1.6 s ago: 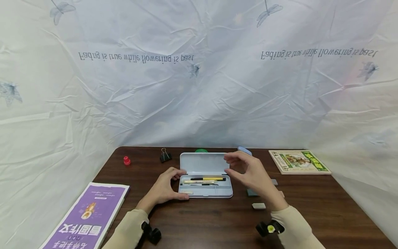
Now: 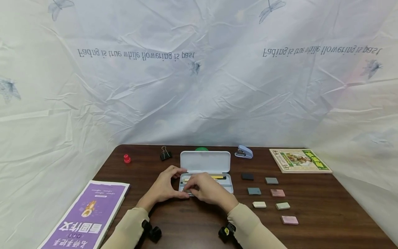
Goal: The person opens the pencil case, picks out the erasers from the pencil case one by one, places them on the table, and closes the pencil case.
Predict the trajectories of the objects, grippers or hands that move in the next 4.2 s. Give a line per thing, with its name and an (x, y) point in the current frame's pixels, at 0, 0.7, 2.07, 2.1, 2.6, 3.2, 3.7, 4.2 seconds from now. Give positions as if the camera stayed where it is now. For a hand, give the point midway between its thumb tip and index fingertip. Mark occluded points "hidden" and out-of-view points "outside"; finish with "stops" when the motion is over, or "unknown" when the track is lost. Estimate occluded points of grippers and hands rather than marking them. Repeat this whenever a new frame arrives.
white eraser: (187, 190) (194, 179) (261, 190) (262, 193) (264, 218) stops
right hand: (186, 193) (195, 180) (265, 194) (265, 197) (264, 222) (262, 214) (246, 179) (228, 176)

